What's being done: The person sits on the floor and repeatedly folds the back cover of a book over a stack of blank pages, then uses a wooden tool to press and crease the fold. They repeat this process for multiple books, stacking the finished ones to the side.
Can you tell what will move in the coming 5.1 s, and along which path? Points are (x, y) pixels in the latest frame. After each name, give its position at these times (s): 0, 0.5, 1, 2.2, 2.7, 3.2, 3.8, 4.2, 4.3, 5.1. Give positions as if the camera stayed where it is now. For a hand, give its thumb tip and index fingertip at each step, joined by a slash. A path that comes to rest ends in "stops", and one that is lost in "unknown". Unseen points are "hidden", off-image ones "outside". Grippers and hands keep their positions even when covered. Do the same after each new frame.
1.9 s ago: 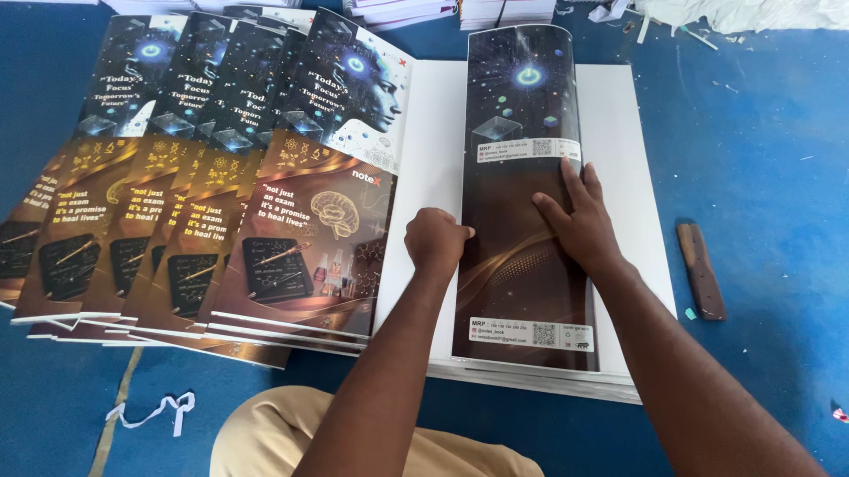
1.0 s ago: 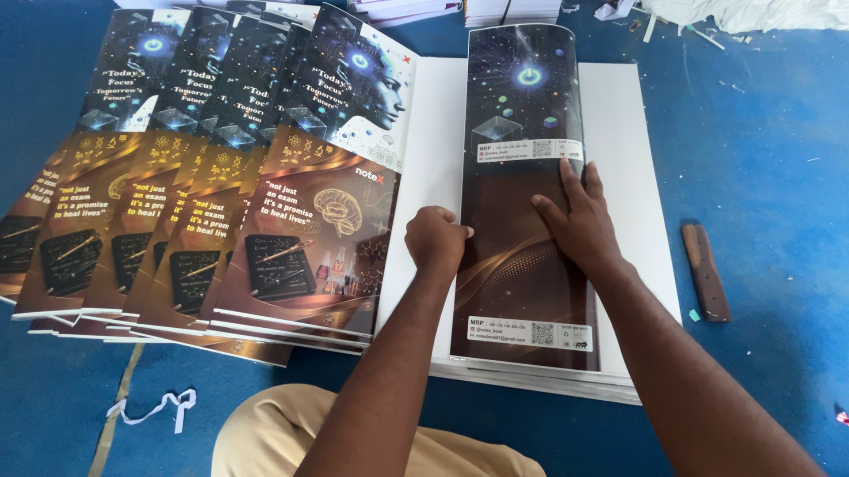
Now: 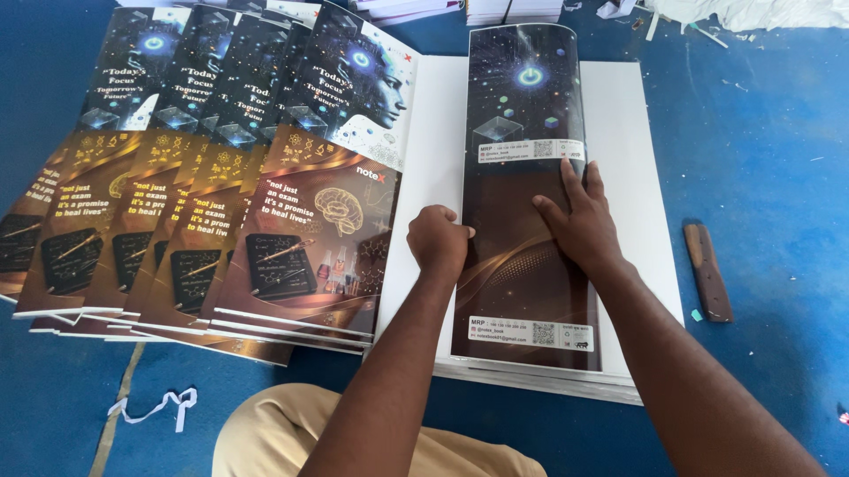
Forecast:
dark wooden creasing tool: (707, 272) (707, 272) (707, 272) (707, 272) (707, 272) (707, 272) (707, 270) (707, 265) (706, 252) (599, 238)
left hand: (471, 230)/(452, 220) (471, 229)/(453, 219) (462, 218)/(460, 197) (511, 265)/(492, 192) (516, 271)/(516, 197) stops
right hand: (536, 201)/(567, 159) (534, 203)/(565, 160) (533, 203)/(564, 163) (527, 208)/(561, 173) (538, 203)/(570, 170) (588, 198)/(593, 183) (693, 244)/(702, 234) (692, 260)/(707, 259) (696, 249)/(705, 245) (589, 245)/(573, 221)

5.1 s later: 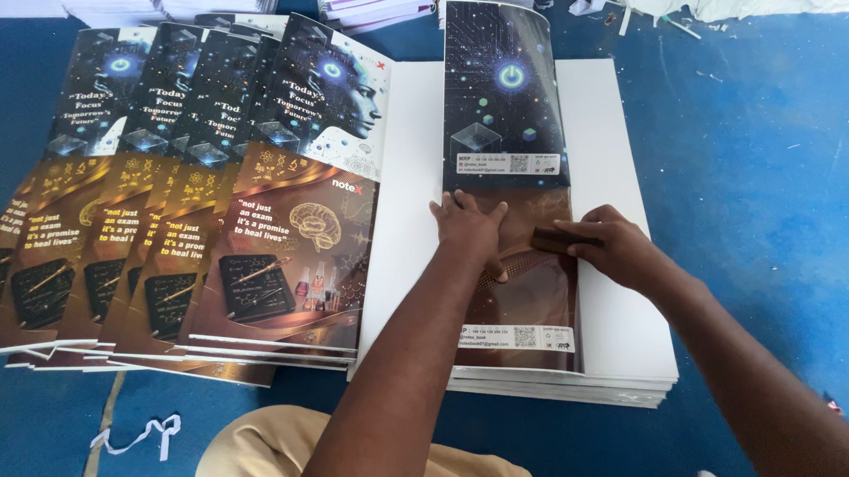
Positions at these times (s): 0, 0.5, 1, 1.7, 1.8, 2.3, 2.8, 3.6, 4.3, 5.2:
dark wooden creasing tool: (580, 244) (581, 221) (578, 204) (578, 201) (577, 198) (578, 180) (575, 165) (573, 139) (570, 118) (567, 89)
right hand: (571, 251)/(554, 227) (572, 226)/(562, 203) (567, 207)/(561, 185) (570, 205)/(562, 183) (570, 203)/(562, 180) (569, 185)/(563, 164) (569, 168)/(564, 145) (567, 147)/(565, 123) (566, 126)/(566, 103) (565, 99)/(569, 79)

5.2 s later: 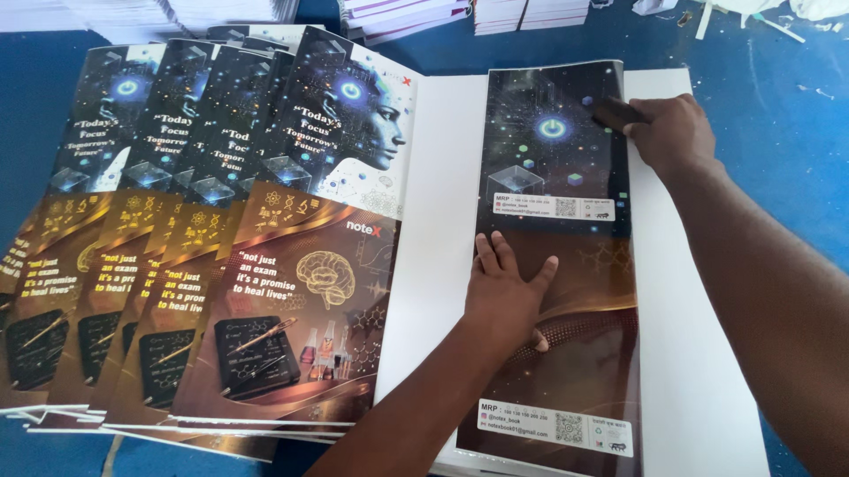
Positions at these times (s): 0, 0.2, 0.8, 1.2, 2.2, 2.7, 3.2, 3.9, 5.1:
dark wooden creasing tool: (633, 123) (633, 118) (637, 95) (638, 90) (633, 112) (630, 138) (630, 159) (628, 194) (628, 235)
right hand: (628, 128)/(632, 105) (626, 120)/(629, 96) (628, 99)/(635, 72) (629, 91)/(639, 65) (626, 114)/(625, 89) (624, 143)/(621, 116) (625, 164)/(621, 138) (622, 198)/(618, 170) (619, 239)/(612, 211)

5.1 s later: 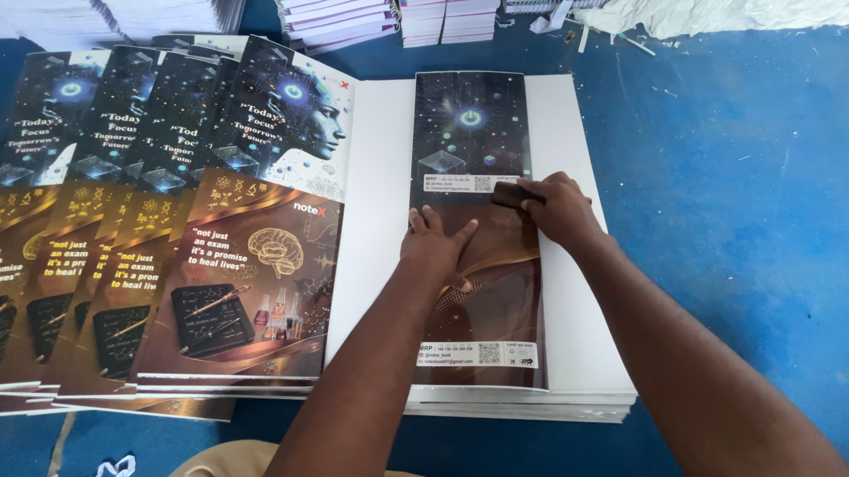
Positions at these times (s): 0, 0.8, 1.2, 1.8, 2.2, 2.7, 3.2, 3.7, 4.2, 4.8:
dark wooden creasing tool: (535, 201) (536, 218) (536, 227) (536, 245) (537, 243) (539, 241) (538, 244) (540, 257) (541, 268) (543, 276)
right hand: (528, 205)/(522, 182) (525, 222)/(519, 199) (524, 234)/(517, 208) (523, 251)/(516, 225) (524, 250)/(517, 224) (523, 250)/(518, 223) (518, 251)/(516, 227) (519, 262)/(519, 239) (520, 274)/(517, 250) (520, 282)/(521, 261)

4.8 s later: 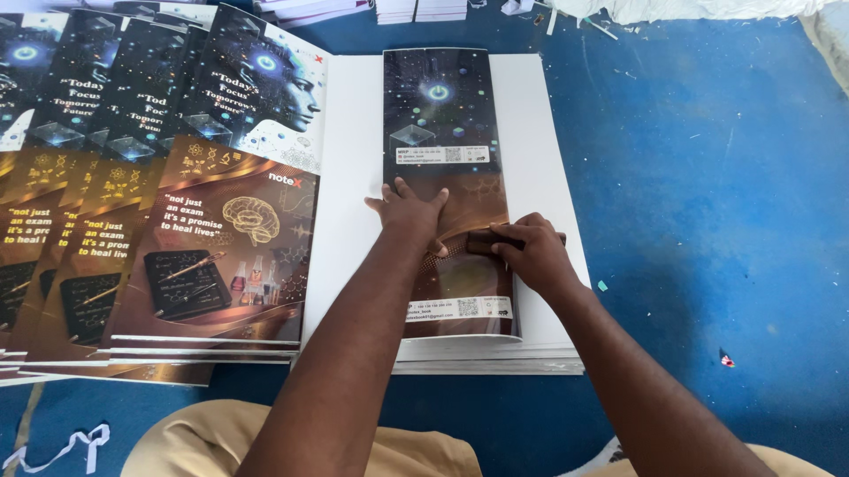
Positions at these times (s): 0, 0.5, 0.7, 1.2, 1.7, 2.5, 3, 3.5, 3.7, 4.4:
dark wooden creasing tool: (516, 241) (514, 245) (514, 245) (514, 250) (514, 261) (516, 285) (523, 297) (530, 309) (535, 311) (546, 275)
right hand: (495, 247)/(495, 228) (495, 251)/(494, 229) (495, 252)/(493, 231) (494, 256)/(491, 235) (493, 266)/(490, 247) (497, 303)/(488, 281) (510, 318)/(496, 298) (520, 330)/(505, 315) (522, 331)/(508, 317) (534, 283)/(528, 271)

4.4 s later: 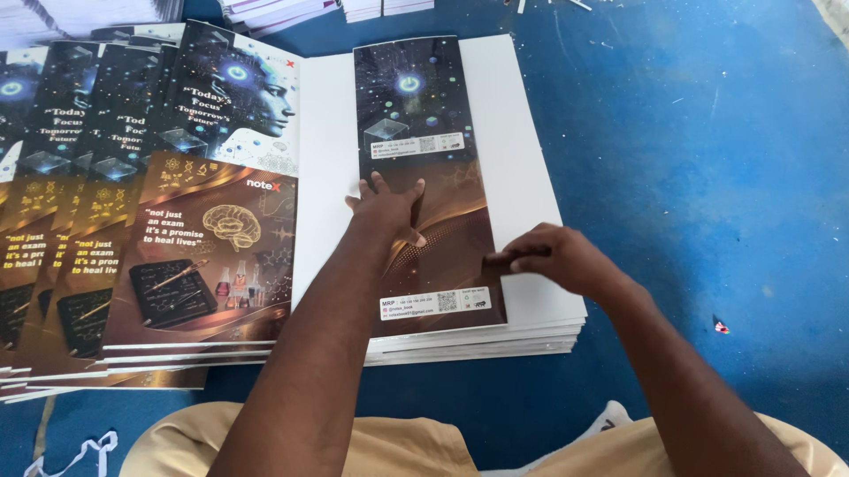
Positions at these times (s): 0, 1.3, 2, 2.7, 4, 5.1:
folded glossy blue and brown notebook: (419, 166) (420, 165) (423, 162) (423, 162) (428, 157) (383, 146)
dark wooden creasing tool: (521, 258) (583, 223) (590, 225) stops
left hand: (423, 250)/(422, 180) (421, 249)/(421, 181) (422, 248)/(417, 179) (422, 246)/(410, 179) (495, 200)/(436, 150) (406, 156)/(383, 128)
right hand: (513, 267)/(507, 255) (595, 213)/(609, 196) (489, 212)/(509, 192) (493, 213)/(497, 203) (523, 169)/(480, 182) (502, 195)/(495, 208)

